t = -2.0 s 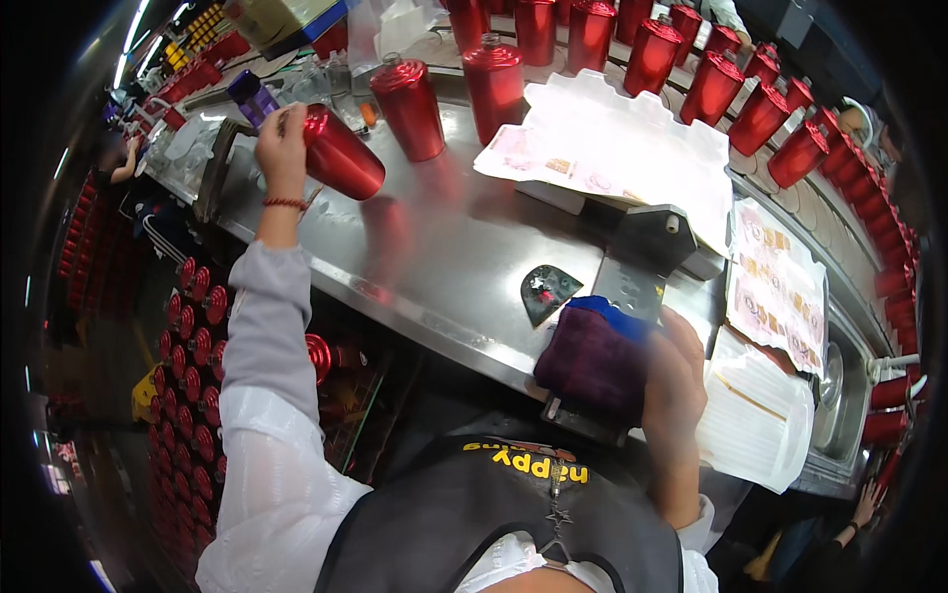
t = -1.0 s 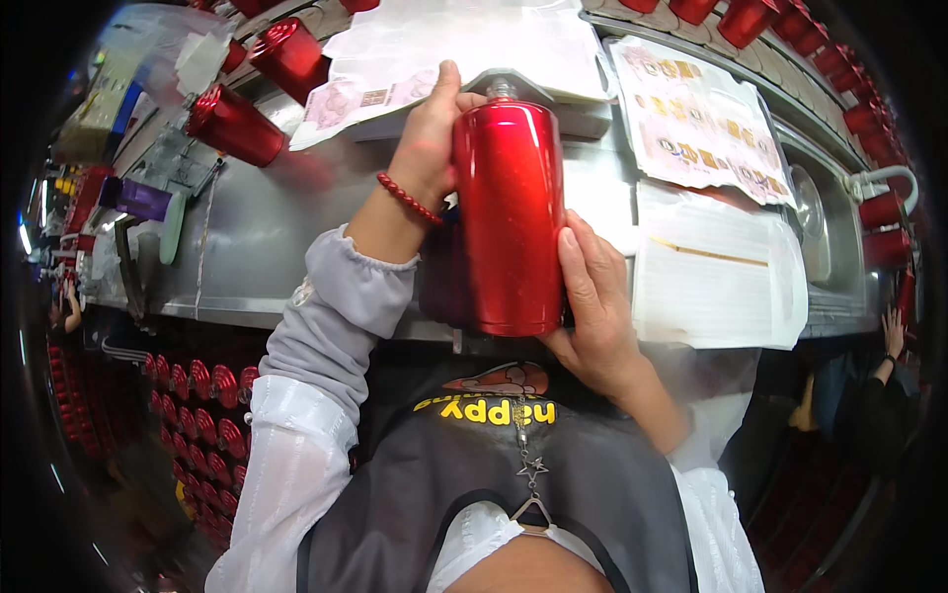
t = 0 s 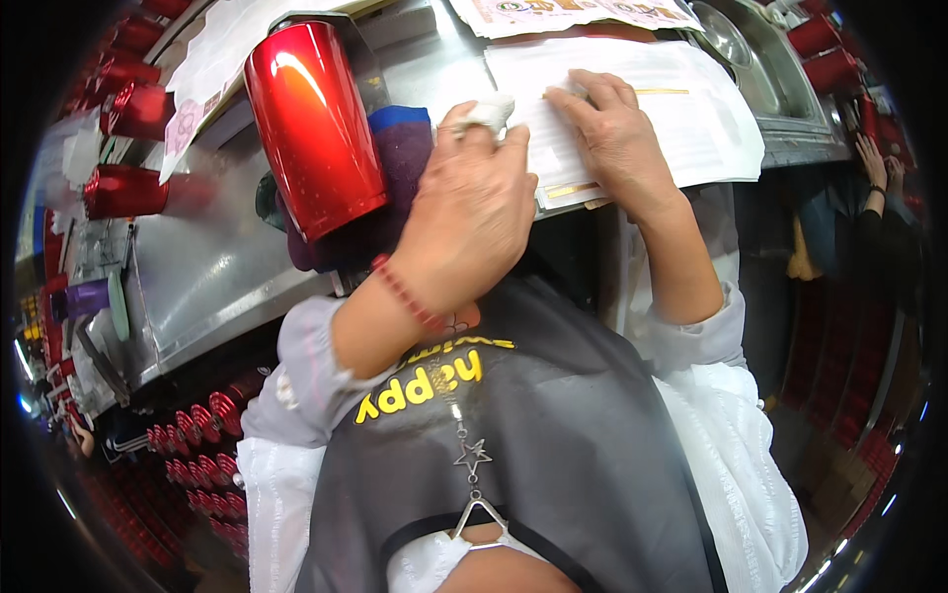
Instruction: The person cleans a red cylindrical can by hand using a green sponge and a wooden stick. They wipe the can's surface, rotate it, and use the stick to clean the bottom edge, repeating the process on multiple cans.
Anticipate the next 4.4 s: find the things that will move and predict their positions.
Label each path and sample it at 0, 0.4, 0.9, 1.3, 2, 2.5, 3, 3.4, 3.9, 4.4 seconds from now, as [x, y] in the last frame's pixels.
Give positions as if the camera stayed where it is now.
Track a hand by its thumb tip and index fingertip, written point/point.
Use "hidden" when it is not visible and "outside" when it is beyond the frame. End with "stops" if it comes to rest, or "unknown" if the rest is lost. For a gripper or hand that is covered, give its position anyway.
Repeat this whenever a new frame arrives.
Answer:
red cylindrical bottle: [314, 130] [314, 130] [314, 130] [314, 130] [314, 130] [314, 130] [314, 124] [298, 128] [266, 129] [266, 129]
thin gold strip: [652, 92] [652, 92] [642, 92] [626, 98] [616, 100] [620, 98] [555, 113] [540, 120] [522, 129] [502, 139]
left hand: [520, 177]/[516, 126] [525, 150]/[522, 104] [510, 193]/[518, 145] [511, 211]/[514, 171] [506, 196]/[512, 168] [430, 232]/[428, 191] [364, 221]/[285, 172] [364, 222]/[280, 169] [379, 226]/[351, 185] [347, 245]/[340, 245]
right hand: [584, 119]/[555, 89] [576, 109]/[562, 90] [576, 126]/[563, 111] [562, 150]/[535, 129] [517, 146]/[516, 129] [530, 145]/[531, 136] [446, 193]/[440, 179] [419, 207]/[412, 192] [403, 212]/[391, 196] [396, 231]/[393, 214]

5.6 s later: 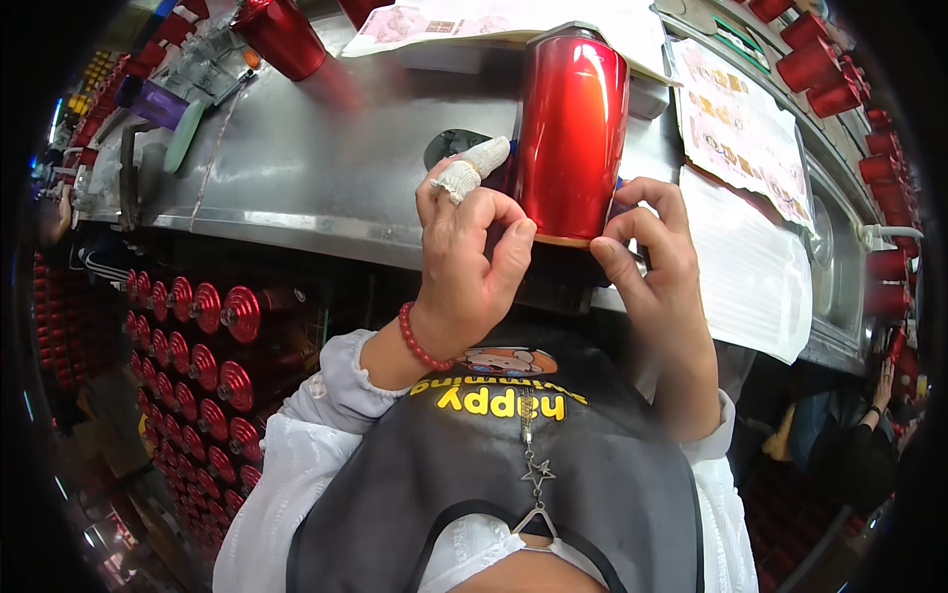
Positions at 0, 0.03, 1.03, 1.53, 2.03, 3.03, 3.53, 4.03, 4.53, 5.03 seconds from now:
red cylindrical bottle: [572, 138] [573, 139] [574, 139] [576, 140] [577, 141] [591, 140] stops
thin gold strip: [561, 240] [562, 241] [566, 241] [560, 240] [561, 241] [580, 245] [596, 251] [596, 250] [578, 246] [582, 245]
left hand: [530, 224]/[514, 216] [531, 224]/[514, 214] [536, 223]/[512, 182] [512, 234]/[498, 206] [532, 224]/[506, 186] [502, 251]/[527, 259] [523, 253]/[547, 270] [521, 251]/[549, 267] [511, 254]/[533, 268] [513, 255]/[541, 269]
right hand: [592, 249]/[610, 245] [593, 248]/[610, 245] [589, 246]/[606, 245] [588, 247]/[605, 243] [584, 247]/[604, 242] [625, 259]/[642, 263] [627, 266]/[642, 268] [624, 262]/[638, 267] [619, 257]/[636, 264] [613, 252]/[627, 260]

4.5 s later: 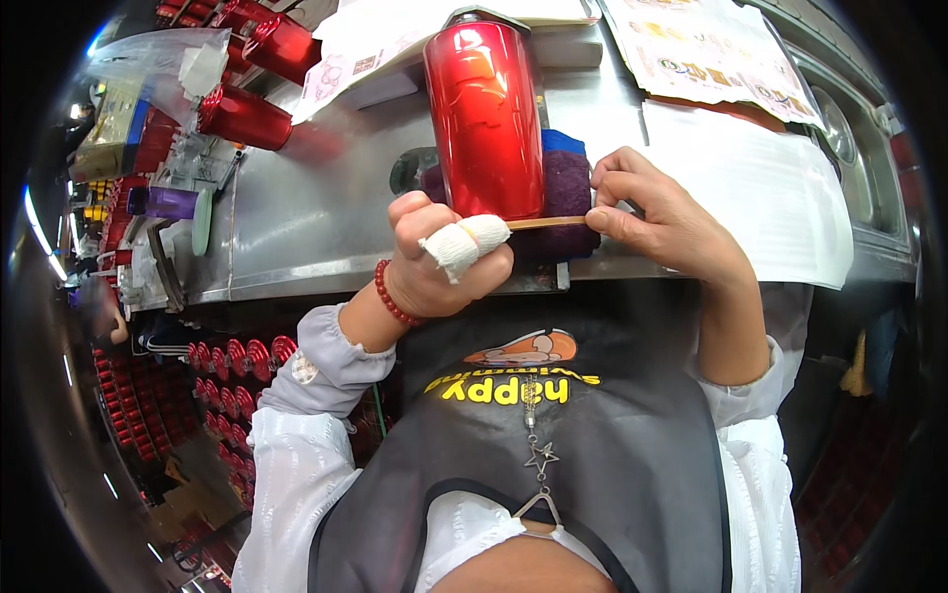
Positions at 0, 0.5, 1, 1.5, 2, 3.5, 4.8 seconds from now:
thin gold strip: [545, 222] [549, 220] [554, 219] [556, 218] [557, 217] hidden [517, 226]
left hand: [484, 249]/[502, 257] [487, 250]/[511, 256] [490, 246]/[510, 253] [492, 244]/[516, 254] [493, 244]/[522, 252] [521, 236]/[562, 227] [512, 221]/[460, 134]
right hand: [590, 221]/[616, 222] [582, 217]/[606, 220] [578, 217]/[603, 218] [578, 217]/[601, 218] [577, 219]/[598, 219] [573, 219]/[594, 216] [571, 262]/[531, 221]

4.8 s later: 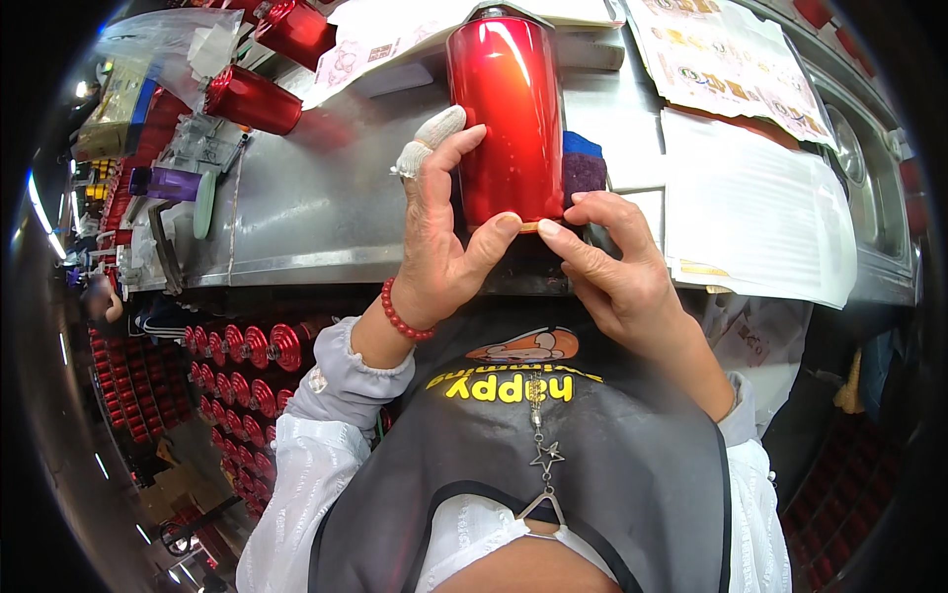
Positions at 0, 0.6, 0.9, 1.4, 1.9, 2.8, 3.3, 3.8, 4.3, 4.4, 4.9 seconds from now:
thin gold strip: [529, 227] [518, 227] [519, 228] [516, 228] [516, 227] [530, 226] [528, 227] [530, 227] [509, 222] [520, 221] [505, 220]
left hand: [525, 222]/[476, 130] [498, 221]/[460, 134] [500, 216]/[462, 130] [503, 216]/[463, 129] [503, 215]/[465, 131] [510, 218]/[464, 120] [492, 212]/[447, 133] [491, 258]/[502, 247] [457, 248]/[463, 236] [476, 250]/[490, 239] [659, 265]/[665, 202]
right hand: [580, 265]/[544, 223] [579, 265]/[539, 226] [575, 266]/[535, 228] [568, 266]/[529, 230] [564, 266]/[527, 229] [581, 261]/[549, 213] [584, 252]/[557, 192] [579, 249]/[553, 192] [576, 245]/[553, 191] [577, 246]/[556, 198] [754, 232]/[745, 200]

